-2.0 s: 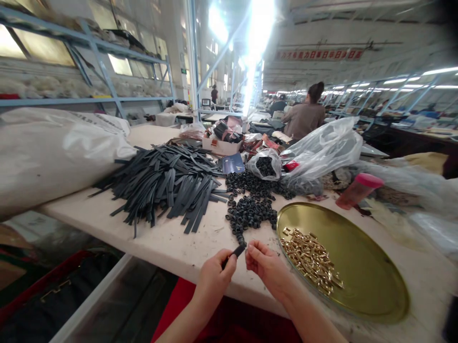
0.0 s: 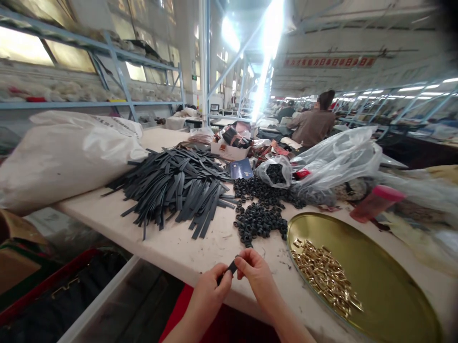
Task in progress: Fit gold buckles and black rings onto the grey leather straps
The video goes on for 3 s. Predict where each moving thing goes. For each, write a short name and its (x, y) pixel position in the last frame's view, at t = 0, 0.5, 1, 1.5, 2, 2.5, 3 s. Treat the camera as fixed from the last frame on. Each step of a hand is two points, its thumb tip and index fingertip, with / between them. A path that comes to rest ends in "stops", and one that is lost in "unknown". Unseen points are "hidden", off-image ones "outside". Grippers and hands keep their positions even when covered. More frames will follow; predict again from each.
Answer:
grey leather strap: (229, 271) (248, 267) (252, 266) (252, 286) (262, 301) (267, 307) (265, 294)
gold buckle: hidden hidden (251, 262) (259, 279) (281, 296) (286, 300) (283, 287)
black ring: (236, 260) (255, 263) (257, 264) (260, 281) (265, 303) (270, 307) (268, 293)
left hand: (231, 271)/(233, 283) (250, 272)/(252, 282) (248, 272)/(243, 268) (251, 290)/(246, 293) (263, 308)/(263, 303) (266, 312)/(265, 309) (263, 297)/(261, 318)
right hand: (235, 256)/(239, 261) (257, 262)/(252, 270) (267, 264)/(256, 274) (257, 288)/(253, 289) (259, 292)/(262, 289) (268, 293)/(265, 301) (268, 288)/(263, 294)

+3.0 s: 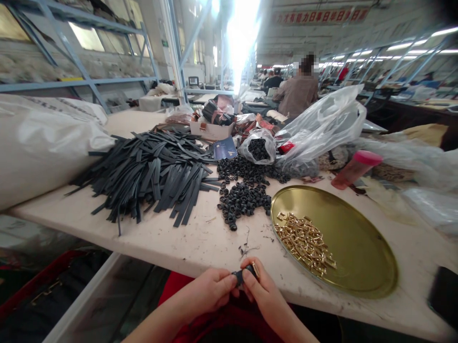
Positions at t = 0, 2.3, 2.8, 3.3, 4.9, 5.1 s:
grey leather strap: (238, 278) hidden (216, 238) (213, 244) stops
grey leather strap: hidden hidden (203, 198) (223, 275) (238, 245) (245, 252)
gold buckle: (255, 270) hidden (251, 241) stops
black ring: (240, 277) hidden (235, 238) (235, 246) stops
left hand: (240, 278)/(239, 298) (220, 232)/(214, 236) (195, 209)/(198, 207) (223, 293)/(231, 271) (239, 252)/(241, 257) (246, 260)/(246, 267)

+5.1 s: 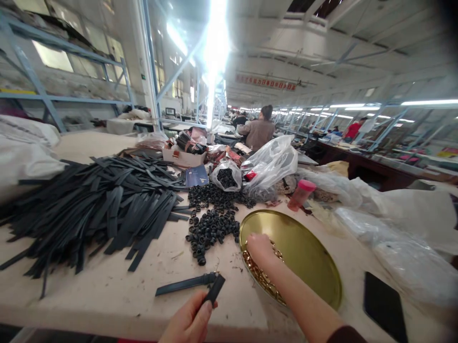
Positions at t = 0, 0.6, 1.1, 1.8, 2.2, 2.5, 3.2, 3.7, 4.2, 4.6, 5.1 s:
grey leather strap: (213, 291) (204, 270) (197, 285) (204, 288) (205, 282) (206, 293) (203, 309) (181, 274) (201, 271) (202, 289) (202, 309)
gold buckle: hidden (214, 272) (210, 294) (211, 276) (197, 291) (198, 301) (195, 316) (196, 306) (198, 297) (198, 290) (206, 302)
black ring: hidden hidden hidden hidden hidden hidden hidden hidden (206, 264) (203, 290) (206, 296)
left hand: (213, 301)/(214, 310) (211, 281)/(211, 287) (207, 290)/(205, 298) (203, 293)/(206, 304) (203, 296)/(203, 308) (205, 303)/(203, 315) (202, 321)/(192, 337) (182, 276)/(183, 285) (203, 272)/(202, 286) (200, 298)/(203, 283) (202, 306)/(197, 307)
right hand: (243, 239)/(244, 237) (209, 283)/(216, 284) (210, 307)/(205, 290) (214, 270)/(215, 268) (202, 289)/(202, 295) (206, 294)/(204, 302) (196, 315)/(205, 321) (205, 261)/(200, 266) (208, 260)/(209, 264) (208, 284)/(205, 283) (207, 302)/(204, 312)

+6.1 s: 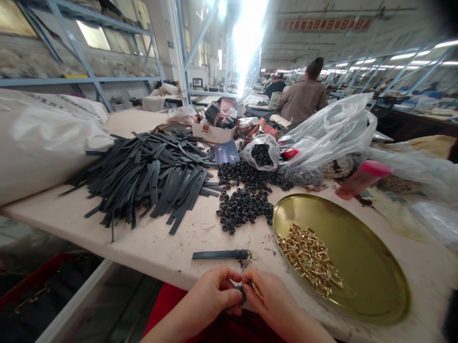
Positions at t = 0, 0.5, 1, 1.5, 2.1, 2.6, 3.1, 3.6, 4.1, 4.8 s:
grey leather strap: (240, 293) (240, 294) (246, 304) (243, 307) (231, 268) (216, 249) stops
grey leather strap: hidden hidden hidden hidden hidden hidden (236, 265) (217, 283) (221, 261) (228, 258)
gold buckle: (255, 289) (259, 292) (266, 300) (265, 307) (253, 268) (249, 256) (246, 246) stops
black ring: (242, 294) (243, 295) (249, 308) (245, 311) (237, 267) (234, 246) stops
left hand: (243, 300)/(248, 287) (242, 300)/(242, 318) (246, 316)/(250, 336) (244, 310)/(245, 334) (238, 274)/(236, 281) (184, 204)/(184, 205) (230, 271)/(237, 266) (226, 257)/(232, 254) (228, 246)/(237, 251) (230, 258)/(233, 263)
right hand: (245, 285)/(243, 291) (246, 290)/(240, 293) (251, 300)/(243, 302) (249, 307)/(239, 307) (241, 258)/(236, 262) (238, 238)/(236, 241) (235, 266)/(235, 280) (255, 228)/(250, 227) (257, 219)/(257, 217) (258, 221)/(257, 222)

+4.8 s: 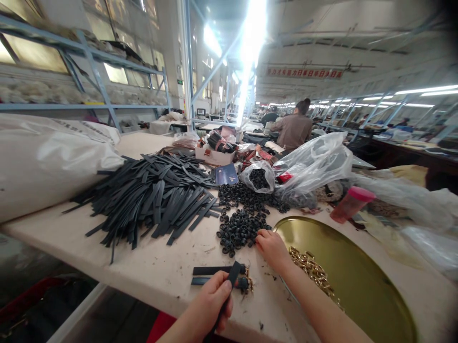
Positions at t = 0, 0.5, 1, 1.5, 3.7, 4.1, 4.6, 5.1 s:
grey leather strap: (231, 279) (229, 281) (228, 275) (238, 267) (250, 277) (254, 284) (249, 304) (247, 304)
gold buckle: hidden hidden hidden hidden hidden (264, 299) (261, 295) (258, 290)
left hand: (234, 279)/(236, 286) (233, 284)/(233, 290) (233, 278)/(232, 286) (239, 273)/(241, 285) (249, 285)/(246, 299) (258, 294)/(257, 298) (251, 320)/(250, 326) (245, 309)/(242, 329)
right hand: (259, 242)/(258, 244) (265, 257)/(263, 254) (259, 251)/(257, 252) (250, 259)/(250, 261) (284, 256)/(283, 259) (263, 295)/(257, 302) (259, 332)/(253, 329) (263, 289)/(259, 286)

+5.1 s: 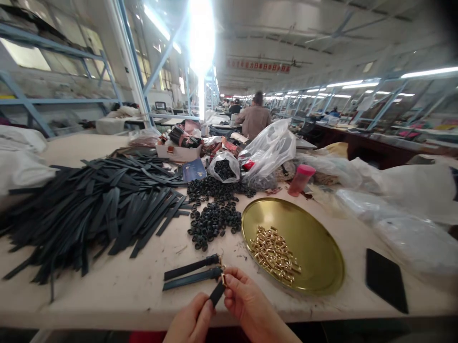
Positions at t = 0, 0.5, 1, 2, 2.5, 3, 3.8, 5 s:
grey leather strap: (216, 294) (219, 284) (217, 299) (216, 297) (200, 262) (209, 279) (202, 310) (209, 300)
gold buckle: (223, 278) (212, 292) (210, 299) (209, 299) hidden hidden (201, 312) (223, 289)
black ring: hidden hidden hidden hidden (221, 237) (214, 276) (208, 304) (207, 303)
left hand: (213, 300)/(213, 320) (218, 292)/(217, 307) (217, 301)/(212, 310) (216, 305)/(210, 300) (203, 264)/(203, 275) (212, 283)/(214, 295) (203, 318)/(210, 300) (207, 311)/(209, 303)
right hand: (227, 276)/(226, 274) (218, 284)/(217, 297) (220, 301)/(215, 299) (214, 298)/(218, 310) (223, 240)/(222, 240) (216, 266)/(217, 273) (208, 297)/(207, 297) (212, 299)/(211, 297)

